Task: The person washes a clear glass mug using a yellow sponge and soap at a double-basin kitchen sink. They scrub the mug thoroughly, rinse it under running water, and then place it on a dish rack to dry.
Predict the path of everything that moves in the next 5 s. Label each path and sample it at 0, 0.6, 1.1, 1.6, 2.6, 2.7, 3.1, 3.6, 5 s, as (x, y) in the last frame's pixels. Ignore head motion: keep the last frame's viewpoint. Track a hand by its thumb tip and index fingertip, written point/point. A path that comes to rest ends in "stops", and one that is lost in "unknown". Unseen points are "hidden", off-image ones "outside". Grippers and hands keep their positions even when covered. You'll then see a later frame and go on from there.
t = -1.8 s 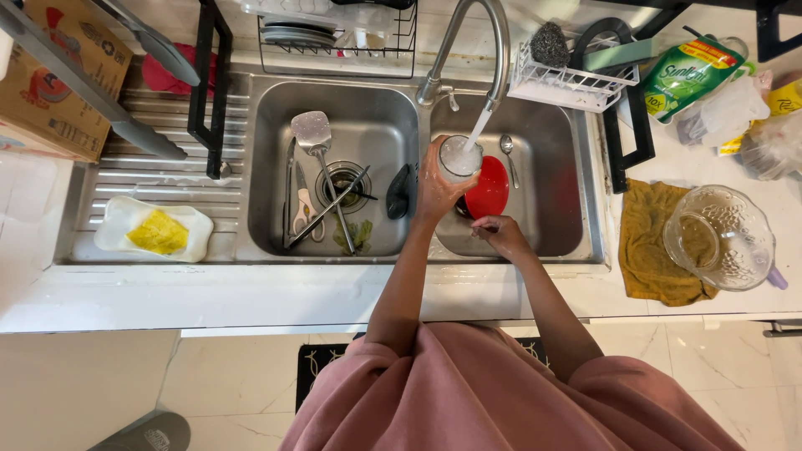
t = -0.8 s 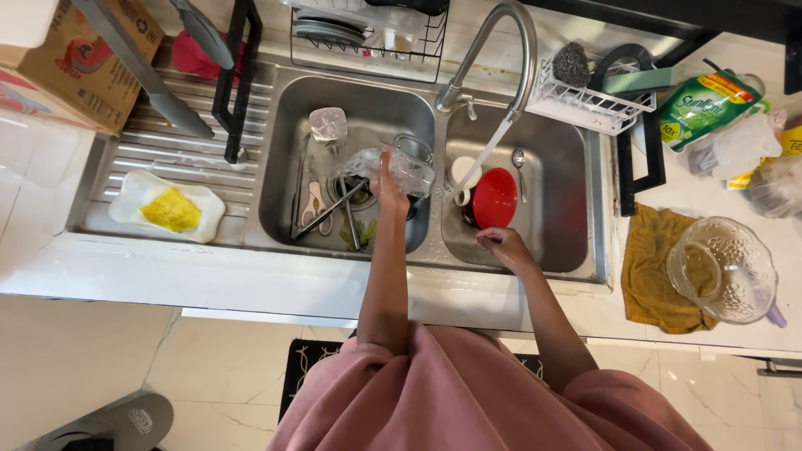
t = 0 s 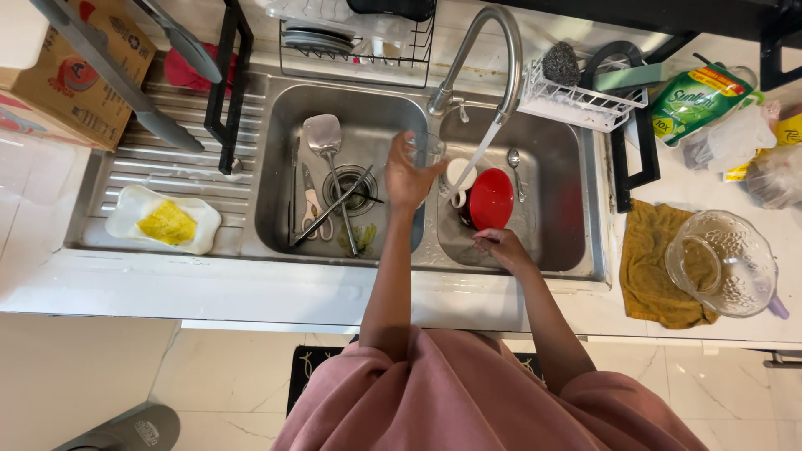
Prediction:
clear glass mug: (424, 153) (460, 158) (462, 158) (466, 161) (462, 154) (461, 154) (461, 155) (458, 157) (535, 221)
chrome gooseneck faucet: (480, 45) (480, 45) (480, 45) (480, 45) (480, 45) (480, 45) (481, 41) (476, 40) (562, 61)
left hand: (443, 153)/(409, 131) (481, 173)/(452, 135) (484, 172)/(454, 136) (485, 176)/(456, 139) (482, 167)/(448, 134) (482, 168)/(449, 134) (478, 177)/(449, 135) (476, 177)/(447, 134) (557, 220)/(534, 191)
right hand: (478, 239)/(473, 238) (478, 238)/(473, 236) (489, 226)/(480, 223) (472, 129)/(472, 133) (490, 142)/(487, 136) (494, 129)/(490, 126) (473, 115)/(467, 119) (485, 87)/(476, 91) (563, 206)/(561, 226)

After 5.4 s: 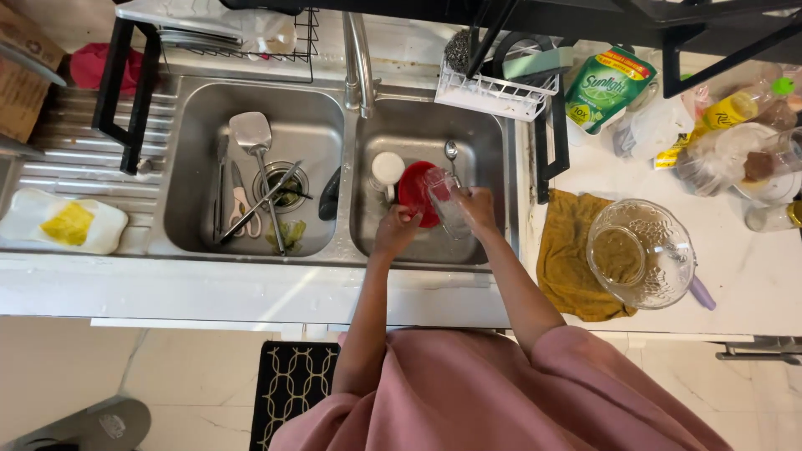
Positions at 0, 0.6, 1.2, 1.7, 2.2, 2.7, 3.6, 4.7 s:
clear glass mug: (446, 200) (438, 191) (443, 204) (399, 176) (399, 171) (472, 127) (355, 209) (146, 198)
left hand: (420, 215)/(408, 210) (407, 188)/(408, 182) (441, 180)/(452, 182) (403, 169)/(382, 167) (416, 168)/(381, 153) (463, 182)/(426, 147) (369, 259)/(322, 192) (136, 198)/(163, 195)
right hand: (447, 185)/(461, 207) (439, 220)/(444, 207) (460, 207)/(462, 200) (442, 162)/(436, 154) (443, 174)/(438, 164) (509, 103)/(504, 140) (397, 174)/(403, 190) (418, 283)/(412, 268)

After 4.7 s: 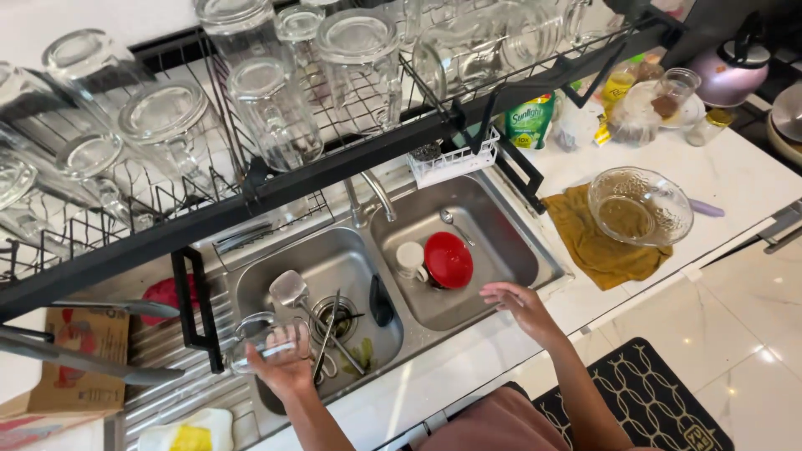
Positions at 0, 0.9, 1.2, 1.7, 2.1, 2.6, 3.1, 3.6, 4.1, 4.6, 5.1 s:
clear glass mug: (261, 343) (280, 345) (402, 297) (466, 282) (459, 283) (439, 298) (434, 295) (474, 279) (527, 275) hidden hidden
left hand: (255, 345)/(270, 336) (293, 351)/(279, 315) (408, 287)/(390, 287) (478, 277)/(458, 269) (474, 281)/(457, 274) (455, 297)/(446, 291) (450, 293)/(440, 286) (500, 289)/(468, 252) (548, 295)/(524, 256) (486, 286)/(475, 272) (468, 284)/(466, 278)
right hand: (499, 293)/(486, 287) (512, 284)/(501, 283) (528, 285)/(516, 289) (542, 262)/(526, 261) (723, 30)/(714, 54) (475, 16)/outside outside (558, 238)/(548, 200) (526, 291)/(513, 251) unknown

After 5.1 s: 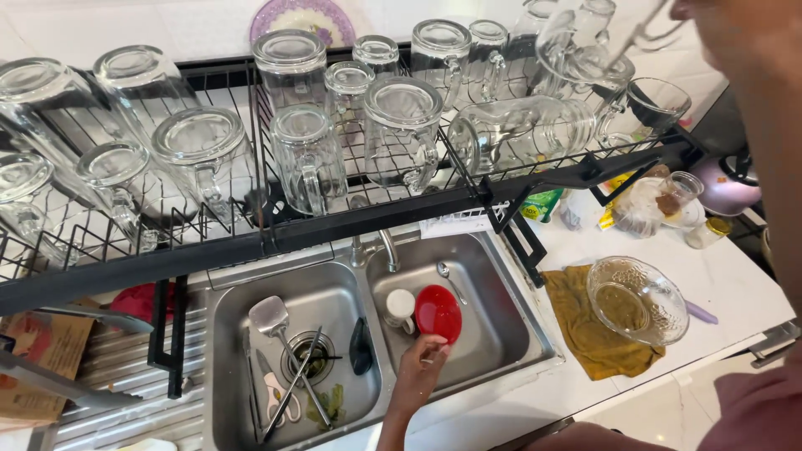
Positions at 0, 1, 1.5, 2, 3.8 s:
left hand: (448, 349)/(447, 342) (423, 343)/(426, 337) (423, 342)/(426, 337) (421, 342)/(425, 337) (417, 343)/(419, 336)

